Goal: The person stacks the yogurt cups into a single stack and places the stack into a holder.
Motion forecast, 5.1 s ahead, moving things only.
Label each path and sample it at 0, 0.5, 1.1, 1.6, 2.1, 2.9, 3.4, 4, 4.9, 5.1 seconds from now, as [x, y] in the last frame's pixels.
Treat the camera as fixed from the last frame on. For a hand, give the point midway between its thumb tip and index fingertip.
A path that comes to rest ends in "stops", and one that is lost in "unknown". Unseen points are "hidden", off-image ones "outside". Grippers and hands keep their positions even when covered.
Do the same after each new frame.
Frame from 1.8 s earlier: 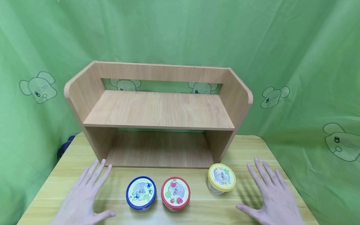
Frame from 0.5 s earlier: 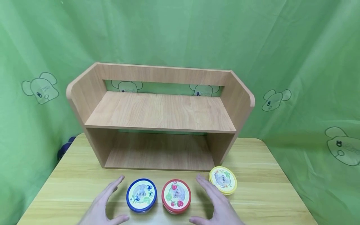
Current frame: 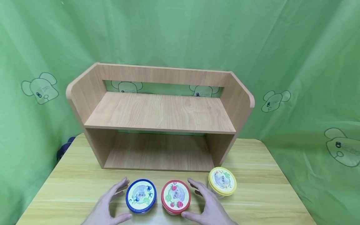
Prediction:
yogurt cup with red lid: [176, 197] [176, 197] [176, 197] [175, 197] [176, 197] [176, 188] [171, 184] [163, 182] [149, 183] [147, 184]
right hand: [193, 194] [189, 194] [188, 195] [188, 195] [188, 195] [189, 186] [185, 181] [177, 179] [163, 180] [162, 181]

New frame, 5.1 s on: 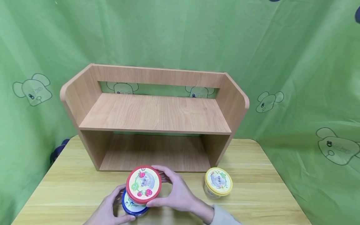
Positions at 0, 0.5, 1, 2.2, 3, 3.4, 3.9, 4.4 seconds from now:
right hand: [158, 183] [155, 184] [152, 183] [175, 188] [214, 178] [232, 173] [237, 172] [235, 177]

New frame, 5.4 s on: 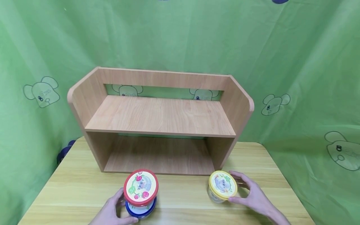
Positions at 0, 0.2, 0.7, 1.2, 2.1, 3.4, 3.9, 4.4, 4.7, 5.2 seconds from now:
yogurt cup with yellow lid: [222, 186] [222, 187] [222, 187] [222, 186] [217, 184] [201, 174] [193, 169] [182, 164] [176, 162] [165, 165]
right hand: [236, 184] [235, 185] [234, 186] [234, 186] [230, 183] [215, 173] [207, 168] [198, 163] [192, 162] [181, 164]

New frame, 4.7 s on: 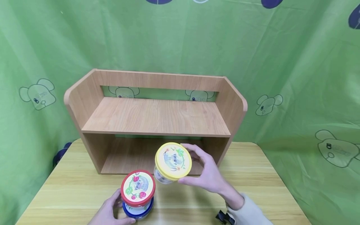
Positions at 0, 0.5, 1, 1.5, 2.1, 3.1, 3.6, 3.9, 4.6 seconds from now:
yogurt cup with yellow lid: [172, 162] [162, 165] [149, 167] [144, 171] [140, 173] stops
right hand: [188, 162] [177, 163] [165, 165] [160, 167] [156, 168] [160, 165] [179, 159] [193, 155] [231, 133]

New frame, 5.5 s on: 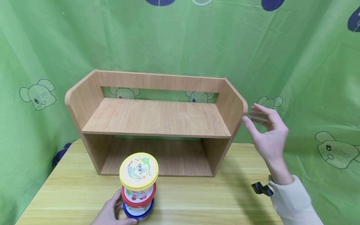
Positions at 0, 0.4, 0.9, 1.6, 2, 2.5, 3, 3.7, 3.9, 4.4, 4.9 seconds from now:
yogurt cup with blue lid: [138, 209] [139, 209] [139, 209] [139, 207] [138, 204] [134, 193] [133, 183] [126, 161] [122, 155] [115, 139] [116, 128]
yogurt cup with red lid: [139, 196] [139, 196] [139, 196] [139, 195] [137, 189] [132, 177] [130, 166] [120, 141] [116, 134] [108, 114] [110, 102]
yogurt cup with yellow lid: [139, 174] [139, 174] [139, 174] [139, 173] [136, 168] [129, 154] [127, 139] [111, 108] [105, 99] [95, 75] [101, 64]
left hand: [143, 198] [144, 198] [143, 198] [144, 199] [143, 194] [139, 184] [138, 174] [130, 154] [127, 148] [119, 133] [119, 120]

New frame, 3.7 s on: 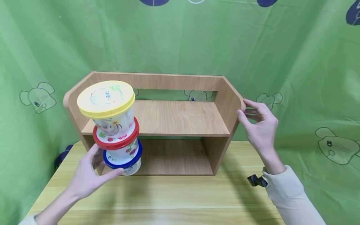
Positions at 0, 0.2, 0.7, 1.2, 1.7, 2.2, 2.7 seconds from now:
yogurt cup with blue lid: [125, 161] [121, 156] [114, 140] [115, 128] [118, 122] [120, 117] [122, 113]
yogurt cup with red lid: [119, 142] [115, 134] [106, 115] [108, 103] [113, 96] [115, 92] [119, 88]
yogurt cup with yellow lid: [109, 109] [103, 100] [92, 77] [98, 66] [105, 61] [110, 59] [114, 57]
left hand: [129, 154] [125, 148] [117, 133] [117, 121] [120, 113] [122, 108] [125, 105]

